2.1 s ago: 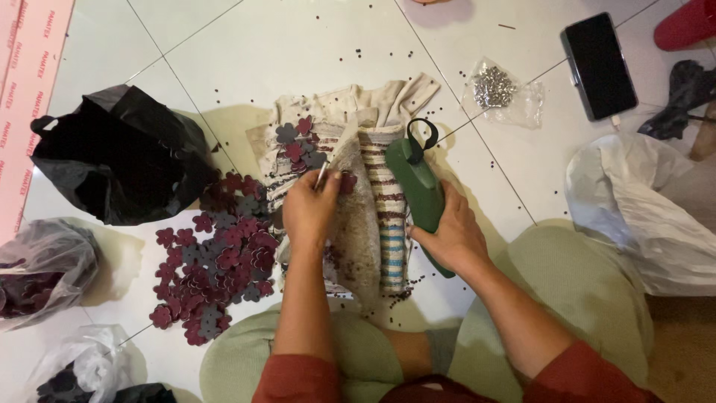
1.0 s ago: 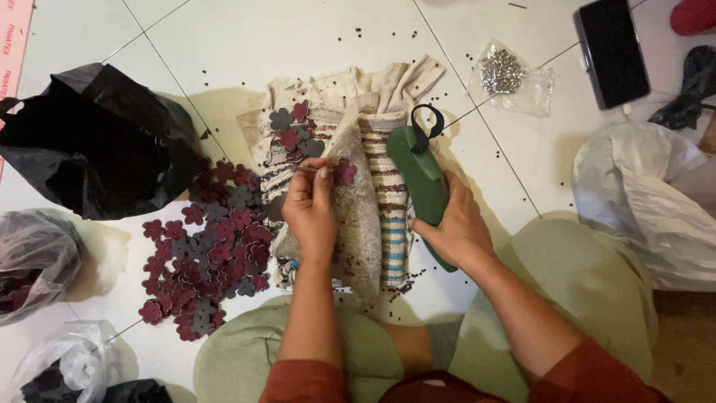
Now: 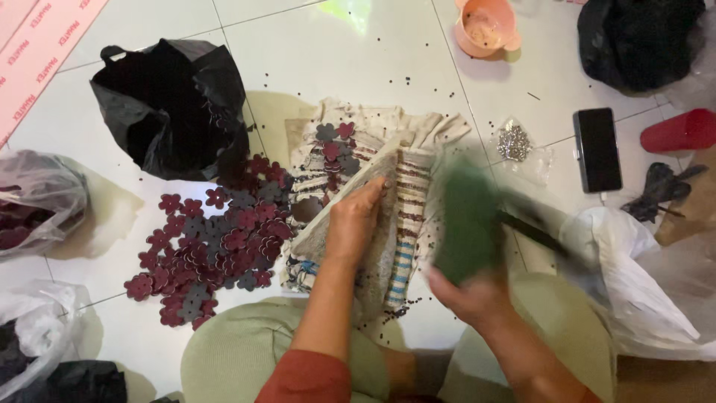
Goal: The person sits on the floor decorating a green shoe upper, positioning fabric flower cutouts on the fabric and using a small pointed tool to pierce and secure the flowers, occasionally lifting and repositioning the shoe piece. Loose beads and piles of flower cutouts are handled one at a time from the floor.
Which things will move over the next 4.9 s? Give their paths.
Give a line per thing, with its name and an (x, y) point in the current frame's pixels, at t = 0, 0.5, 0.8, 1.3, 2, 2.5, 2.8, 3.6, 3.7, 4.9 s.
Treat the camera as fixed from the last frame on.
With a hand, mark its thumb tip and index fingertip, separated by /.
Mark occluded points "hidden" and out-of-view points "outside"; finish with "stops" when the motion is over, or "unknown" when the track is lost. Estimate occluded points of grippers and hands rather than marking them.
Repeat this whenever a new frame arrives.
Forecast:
green shoe last with black loop: (468, 222) (607, 293) (416, 224) (413, 218) (417, 225) (437, 216) (437, 215) (436, 213) (433, 210) (441, 203)
thin metal hole punch: hidden hidden hidden hidden (333, 184) (320, 167) (312, 157) (352, 178) (351, 177) (374, 184)
maroon flower cutout: (373, 191) (373, 191) (373, 191) (373, 191) (373, 191) (348, 185) hidden hidden hidden hidden
maroon flower cutout: hidden hidden hidden hidden hidden hidden (330, 151) (375, 182) (375, 184) hidden
left hand: (378, 197)/(383, 180) (378, 196)/(382, 178) (375, 202)/(377, 194) (374, 202)/(378, 191) (332, 180)/(335, 170) (349, 182)/(344, 173) (325, 160)/(308, 152) (367, 181)/(354, 180) (367, 183)/(355, 184) (378, 191)/(370, 182)
right hand: (424, 270)/(477, 204) (486, 301)/(536, 231) (412, 269)/(448, 213) (404, 265)/(438, 207) (413, 268)/(447, 214) (426, 244)/(464, 206) (425, 245)/(462, 206) (425, 244)/(462, 202) (425, 249)/(463, 200) (431, 234)/(465, 191)

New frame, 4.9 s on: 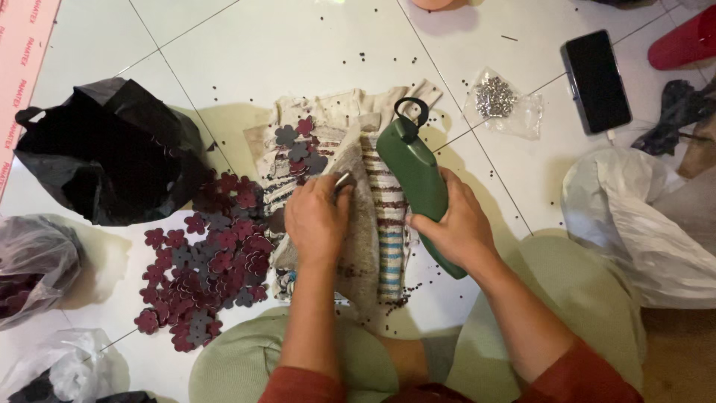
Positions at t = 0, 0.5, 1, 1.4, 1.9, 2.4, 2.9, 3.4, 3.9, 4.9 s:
green shoe last with black loop: (417, 185) (407, 185) (406, 183) (407, 183) (407, 183) (407, 182) (564, 150) (387, 211) (373, 210) (387, 215)
thin metal hole punch: (341, 180) (333, 174) (315, 179) (313, 181) (314, 181) (328, 177) hidden hidden hidden (329, 178)
left hand: (347, 187)/(337, 179) (350, 180)/(325, 182) (328, 183)/(315, 186) (319, 184)/(312, 174) (320, 184)/(315, 178) (336, 185)/(335, 177) (343, 189)/(342, 179) (341, 188)/(338, 170) (344, 189)/(343, 179) (334, 184)/(332, 178)
right hand: (411, 221)/(442, 167) (399, 222)/(436, 167) (400, 221)/(435, 167) (399, 221)/(435, 167) (401, 220)/(435, 167) (400, 221)/(436, 167) (450, 259)/(483, 188) (387, 262)/(416, 194) (377, 255)/(400, 184) (390, 257)/(414, 194)

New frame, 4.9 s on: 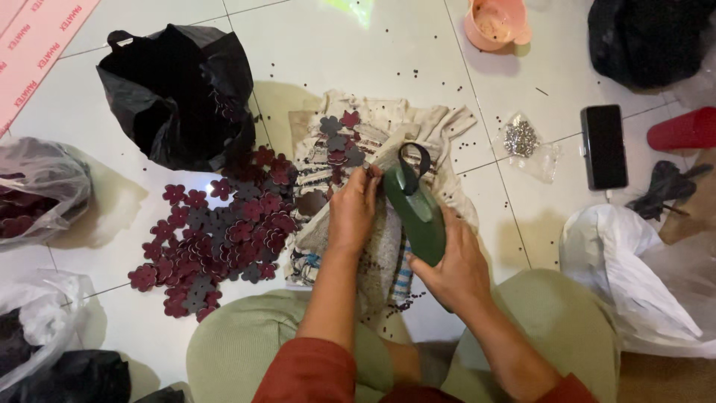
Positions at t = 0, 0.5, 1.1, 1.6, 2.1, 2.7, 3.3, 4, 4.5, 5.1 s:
green shoe last with black loop: (417, 218) (436, 213) (440, 199) (441, 199) (441, 197) (440, 197) (439, 196) (503, 170) (431, 202) (421, 201)
thin metal hole punch: (370, 172) (358, 170) (293, 183) (351, 209) (346, 173) (349, 178) (358, 174) hidden hidden hidden
maroon flower cutout: (377, 185) (377, 185) (300, 180) hidden hidden hidden hidden hidden hidden hidden
maroon flower cutout: (353, 211) (353, 211) (353, 211) (360, 211) (380, 187) (380, 187) (380, 187) hidden hidden hidden
left hand: (373, 179)/(372, 174) (362, 182)/(356, 166) (314, 186)/(300, 173) (363, 211)/(351, 203) (360, 170)/(350, 156) (353, 178)/(349, 173) (373, 181)/(374, 175) (384, 187)/(385, 171) (384, 186)/(382, 170) (386, 194)/(388, 175)
right hand: (412, 258)/(447, 204) (423, 245)/(456, 207) (420, 233)/(466, 198) (421, 232)/(467, 199) (421, 231)/(466, 198) (420, 232)/(467, 199) (420, 232)/(466, 199) (469, 244)/(497, 201) (425, 248)/(461, 186) (427, 257)/(453, 192)

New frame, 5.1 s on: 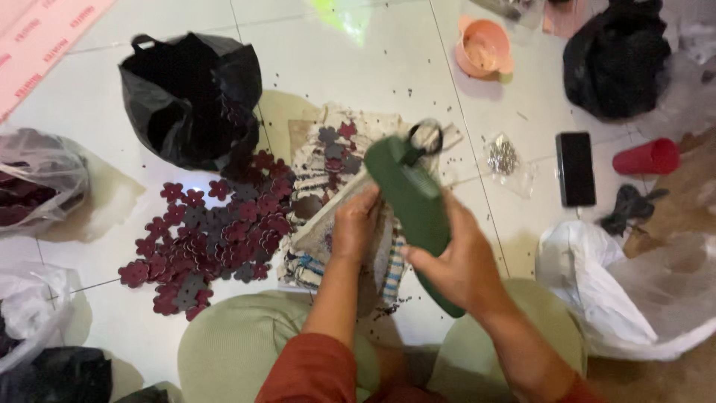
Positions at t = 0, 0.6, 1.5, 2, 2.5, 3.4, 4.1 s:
green shoe last with black loop: (414, 207) (434, 209) (445, 213) (442, 210) (451, 203) (466, 212) (466, 212)
thin metal hole punch: hidden (370, 184) (368, 190) (269, 208) (237, 209) (382, 242) hidden
maroon flower cutout: hidden hidden (379, 196) (281, 209) hidden hidden hidden
left hand: (379, 201)/(382, 183) (376, 188)/(375, 180) (374, 195)/(363, 191) (290, 211)/(276, 220) (244, 212)/(247, 206) (374, 265)/(362, 212) (171, 250)/(155, 304)
right hand: (417, 259)/(443, 200) (420, 245)/(458, 201) (429, 233)/(470, 209) (428, 232)/(469, 210) (435, 221)/(484, 205) (389, 240)/(387, 232) (411, 201)/(418, 192)

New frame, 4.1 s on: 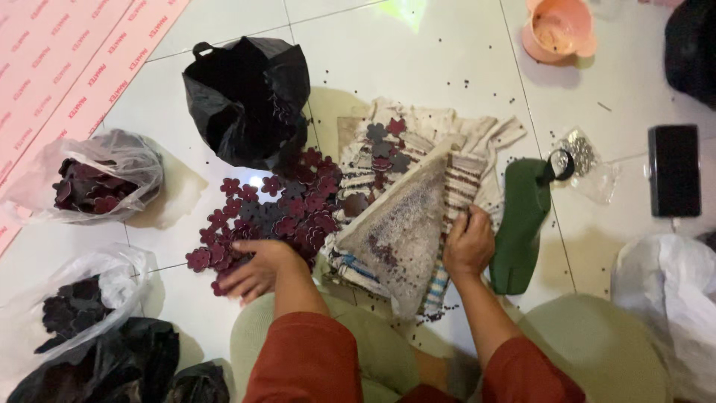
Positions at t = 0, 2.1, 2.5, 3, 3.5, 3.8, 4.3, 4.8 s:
triangular grey stone slab: (401, 229) hidden hidden (447, 200) (418, 218) (418, 231) stops
left hand: (228, 241)/(214, 288) (198, 142)/(166, 150) (222, 160)/(192, 170) unknown
right hand: (462, 205)/(471, 195) (449, 98)/(460, 103) (450, 123)/(456, 125) (466, 159)/(470, 145) (461, 150)/(467, 132) (465, 135)/(468, 120) (463, 136)/(464, 122) (465, 141)/(463, 125)

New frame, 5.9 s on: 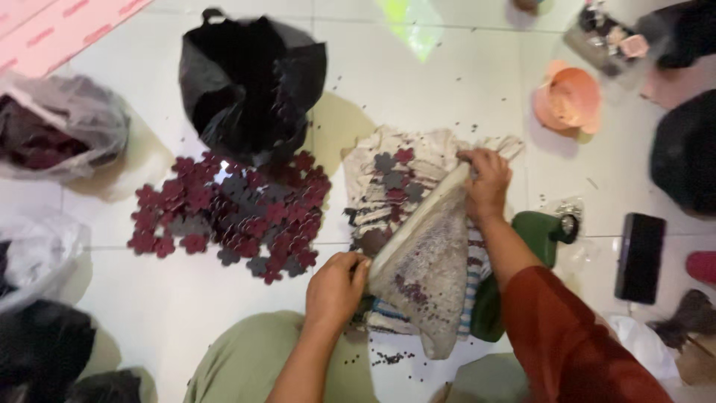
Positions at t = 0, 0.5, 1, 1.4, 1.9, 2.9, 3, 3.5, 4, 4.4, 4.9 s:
thin metal hole punch: hidden (526, 268) (536, 225) (534, 227) (540, 229) (541, 230) (547, 224) (609, 104) (604, 102) (632, 115) (499, 302)
maroon flower cutout: hidden hidden hidden hidden (435, 211) (443, 224) stops
left hand: (365, 262)/(362, 261) (384, 215)/(383, 199) (383, 202)/(374, 191) (376, 206)/(363, 200) (430, 227)/(428, 220) (417, 318)/(401, 298) (400, 293)/(377, 261) (395, 272)/(360, 238) (392, 258)/(356, 227) (389, 281)/(358, 247) (436, 308)/(434, 281)
right hand: (465, 164)/(455, 146) (519, 255)/(514, 242) (531, 226)/(524, 215) (525, 226)/(520, 216) (530, 226)/(524, 218) (562, 228)/(551, 217) (570, 224)/(560, 214) (613, 93)/(614, 92) (602, 88)/(604, 87) (646, 118)/(640, 113) (493, 299)/(496, 286)

